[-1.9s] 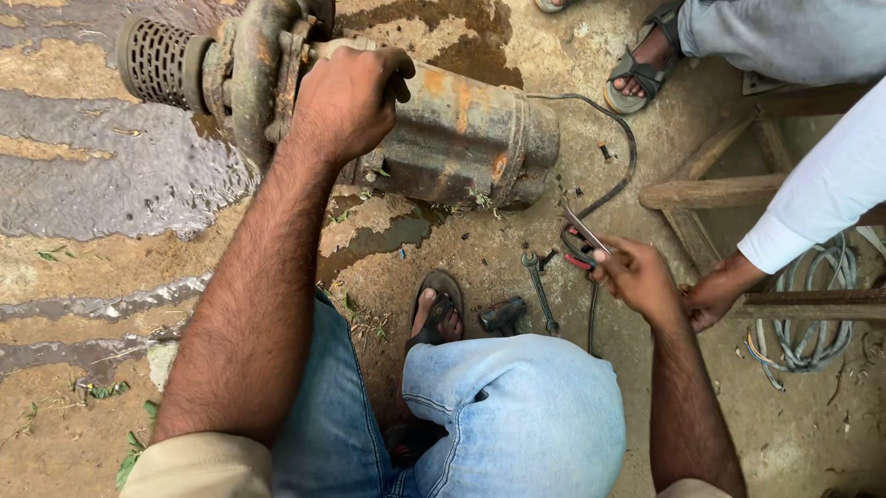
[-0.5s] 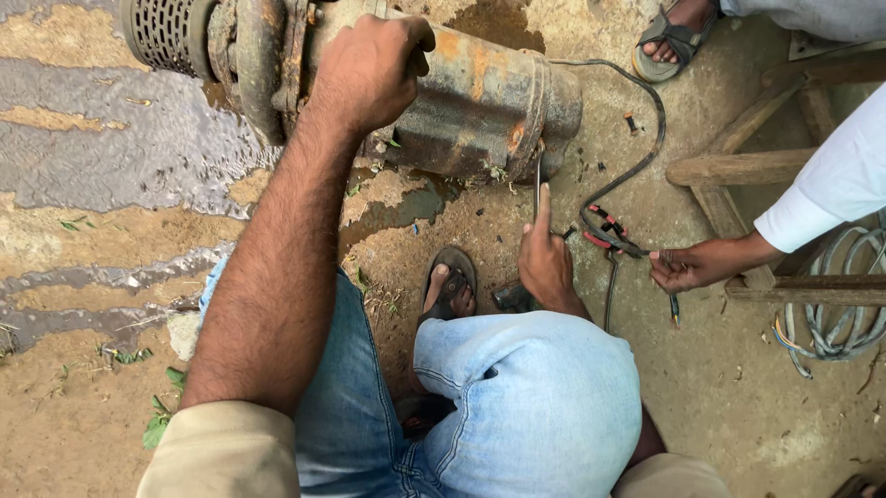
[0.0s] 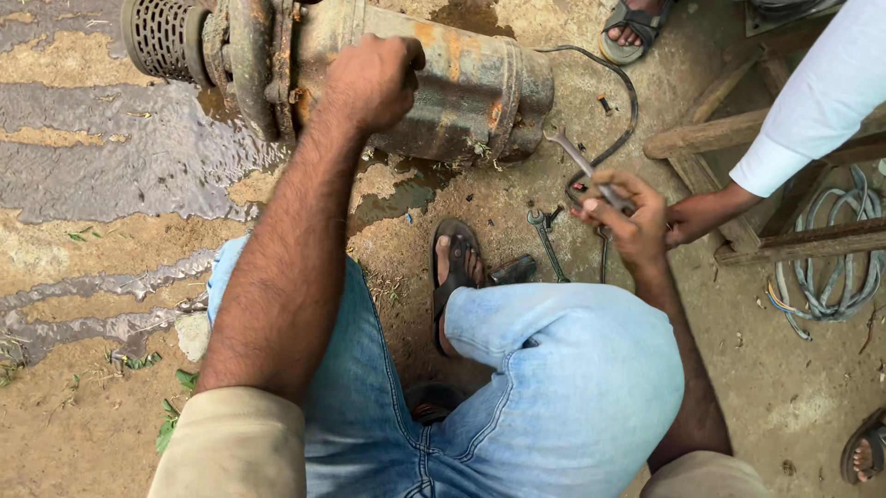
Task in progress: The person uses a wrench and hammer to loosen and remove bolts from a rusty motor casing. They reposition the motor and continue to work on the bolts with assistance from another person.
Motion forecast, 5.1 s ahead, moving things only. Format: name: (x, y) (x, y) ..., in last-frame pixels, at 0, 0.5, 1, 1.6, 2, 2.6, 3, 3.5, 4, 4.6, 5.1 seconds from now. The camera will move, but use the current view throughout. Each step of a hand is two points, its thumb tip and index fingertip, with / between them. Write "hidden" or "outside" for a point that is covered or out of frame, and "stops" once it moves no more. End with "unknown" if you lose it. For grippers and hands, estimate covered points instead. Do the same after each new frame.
rusty pump motor: (360, 80) (368, 63) (382, 59) stops
dark open-end wrench: (587, 172) (646, 106) (592, 132) (583, 137) (565, 142) (567, 128) (506, 180) (569, 118) (523, 165) (558, 128) (527, 184)
left hand: (404, 76)/(413, 67) (483, 129)/(479, 109) (478, 148)/(484, 126) (477, 147)/(482, 129) (475, 147)/(480, 132) (471, 150)/(476, 134) (484, 131)/(473, 133) stops
right hand: (591, 200)/(596, 181) (665, 115)/(639, 118) (605, 141)/(585, 138) (592, 138)/(574, 142) (581, 150)/(567, 150) (579, 131)/(563, 131) (499, 192)/(502, 187) (563, 110)/(548, 130) (512, 175)/(510, 174) (550, 124)/(538, 139) (512, 201)/(519, 195)

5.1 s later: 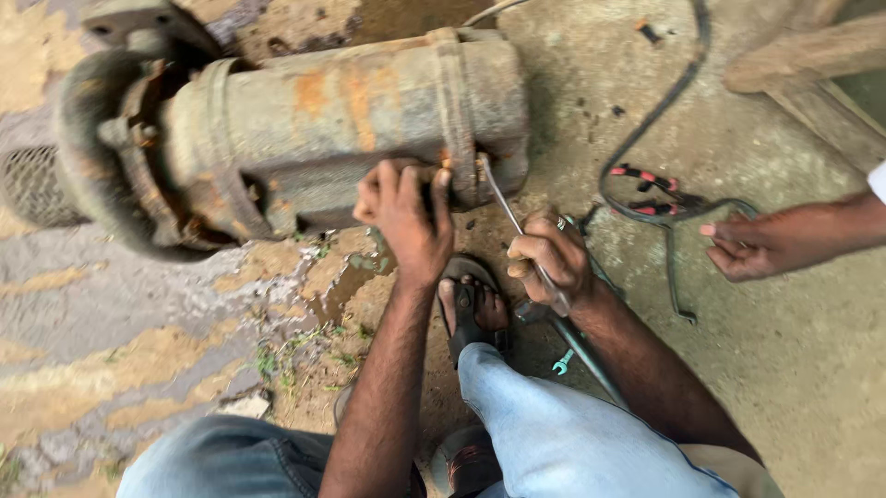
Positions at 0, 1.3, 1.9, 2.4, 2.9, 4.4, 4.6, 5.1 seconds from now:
dark open-end wrench: (523, 235) (562, 298) (528, 310) (548, 300) (554, 289) (541, 129) (541, 164) (487, 240)
offset ring spanner: (673, 274) (491, 231) (443, 264) (464, 265) (436, 265) (452, 257) (451, 257) (444, 264)
left hand: (444, 173)/(434, 177) (510, 221)/(510, 220) (451, 215)/(459, 206) (439, 220)/(422, 172) (433, 219)/(428, 157) (446, 230)/(432, 162) (439, 237)/(431, 163) (434, 223)/(429, 158)
right hand: (503, 268)/(515, 250) (580, 295)/(572, 292) (498, 300)/(491, 276) (534, 293)/(516, 269) (540, 266)/(519, 260) (614, 88)/(566, 132) (598, 173)/(560, 188) (468, 315)/(478, 275)

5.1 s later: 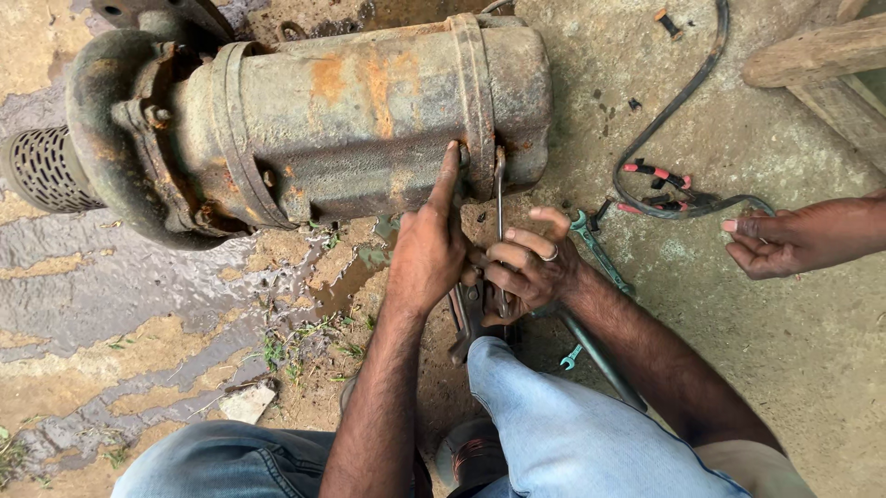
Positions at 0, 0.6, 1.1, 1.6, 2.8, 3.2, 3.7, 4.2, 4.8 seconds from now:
dark open-end wrench: (501, 232) (622, 205) (513, 230) (607, 153) (592, 215) (517, 229) (600, 132) (595, 231) (511, 231)
left hand: (449, 214)/(445, 148) (456, 197)/(449, 150) (461, 193)/(453, 148) (461, 194)/(453, 144) (454, 198)/(452, 147) (464, 203)/(445, 146) (464, 204)/(449, 151) (462, 199)/(448, 147) (460, 197)/(446, 141)
right hand: (480, 308)/(491, 268) (608, 211)/(616, 215) (503, 215)/(505, 223) (594, 142)/(585, 154) (580, 198)/(572, 214) (496, 246)/(511, 245) (589, 107)/(565, 142) (580, 202)/(568, 220) (486, 249)/(500, 244)

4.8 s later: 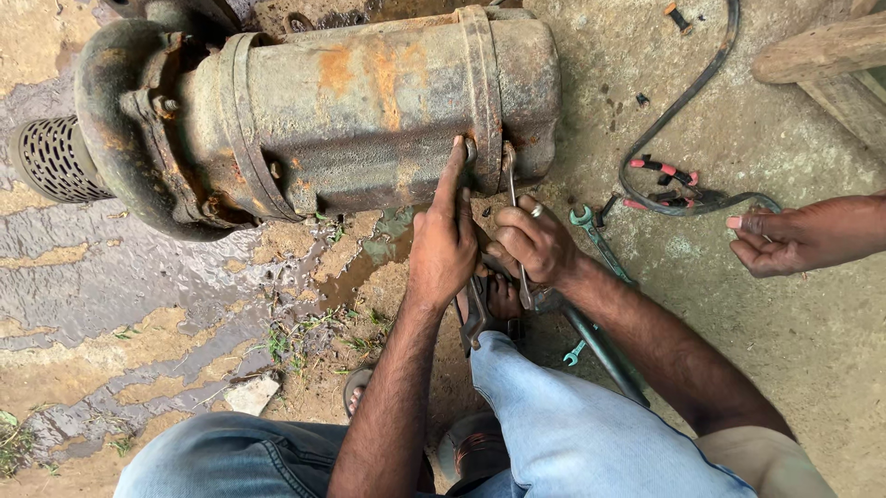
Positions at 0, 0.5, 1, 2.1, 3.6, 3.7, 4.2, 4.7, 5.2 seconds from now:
dark open-end wrench: (516, 225) (609, 147) (511, 215) (518, 229) (580, 244) (624, 180) (593, 171) (581, 217) (514, 219)
right hand: (491, 243)/(505, 239) (627, 117)/(592, 148) (483, 240)/(501, 235) (497, 233)/(511, 234) (559, 225)/(561, 237) (615, 153)/(599, 185) (570, 144)/(556, 168) (562, 195)/(554, 215) (491, 217)/(505, 222)

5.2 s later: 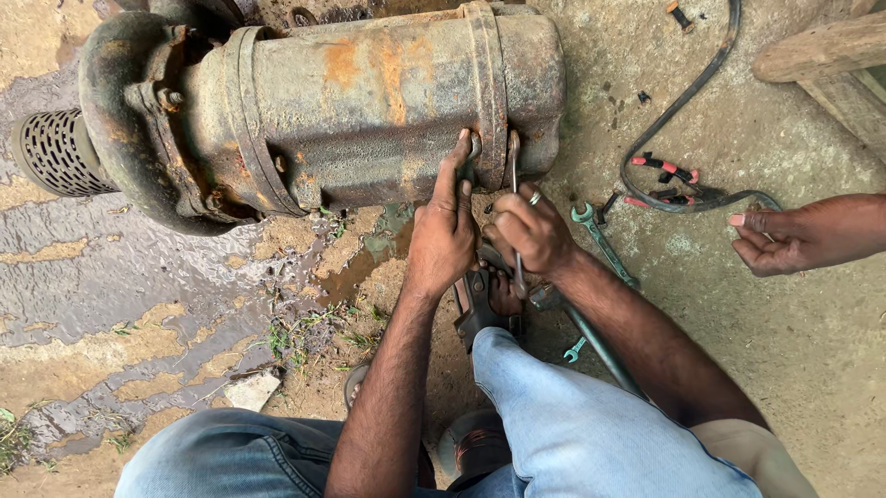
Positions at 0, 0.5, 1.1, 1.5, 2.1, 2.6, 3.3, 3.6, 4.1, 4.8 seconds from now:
dark open-end wrench: (516, 214) (634, 156) (517, 225) (590, 235) (519, 223) (620, 188) (591, 110) (522, 217) (607, 193) (576, 239)
right hand: (494, 213)/(508, 218) (623, 124)/(612, 161) (495, 214)/(507, 225) (560, 210)/(560, 228) (489, 238)/(508, 243) (606, 155)/(599, 187) (545, 94)/(549, 134) (499, 206)/(512, 219) (578, 165)/(576, 189) (553, 219)/(553, 230)

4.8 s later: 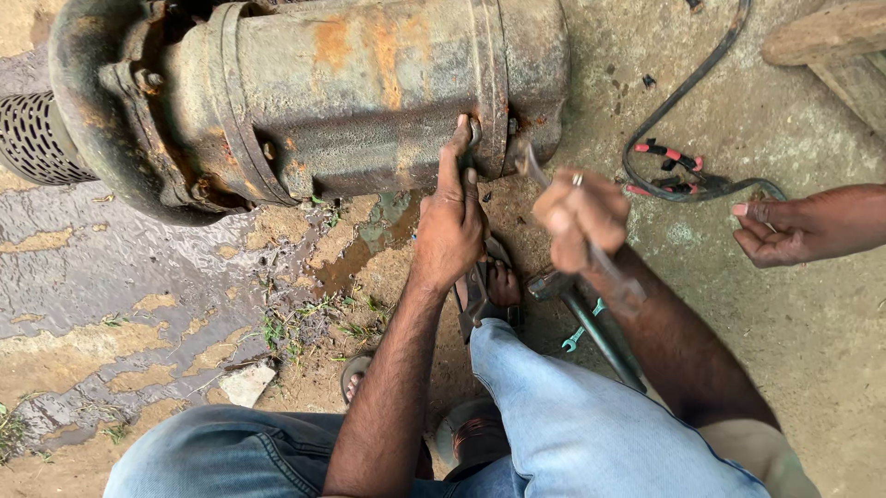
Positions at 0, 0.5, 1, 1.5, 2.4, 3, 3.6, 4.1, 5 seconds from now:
dark open-end wrench: (579, 228) (559, 199) (608, 189) (522, 208) (567, 237) (585, 180) (598, 187) (529, 219) (567, 190)
right hand: (556, 208)/(555, 219) (534, 182)/(541, 199) (581, 159)/(584, 182) (499, 217)/(517, 227) (537, 217)/(547, 229) (556, 156)/(551, 179) (576, 159)/(571, 182) (509, 228)/(524, 235) (539, 164)/(546, 185)

